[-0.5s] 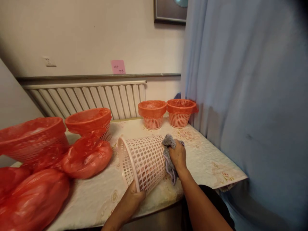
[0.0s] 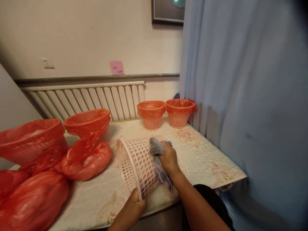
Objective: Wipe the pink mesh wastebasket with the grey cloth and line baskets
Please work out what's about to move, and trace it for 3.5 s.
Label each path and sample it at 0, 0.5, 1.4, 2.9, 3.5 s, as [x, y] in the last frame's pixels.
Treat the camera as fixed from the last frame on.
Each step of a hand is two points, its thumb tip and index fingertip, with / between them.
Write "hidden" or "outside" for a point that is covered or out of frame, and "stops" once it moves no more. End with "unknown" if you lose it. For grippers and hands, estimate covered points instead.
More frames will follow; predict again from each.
grey cloth: [158, 157] [168, 155] [164, 156] stops
left hand: [147, 200]/[154, 186] [142, 177]/[143, 164] [148, 204]/[153, 182] [145, 174]/[146, 163] [147, 176]/[148, 166]
right hand: [162, 152]/[157, 147] [171, 146]/[169, 144] [166, 149]/[163, 146] stops

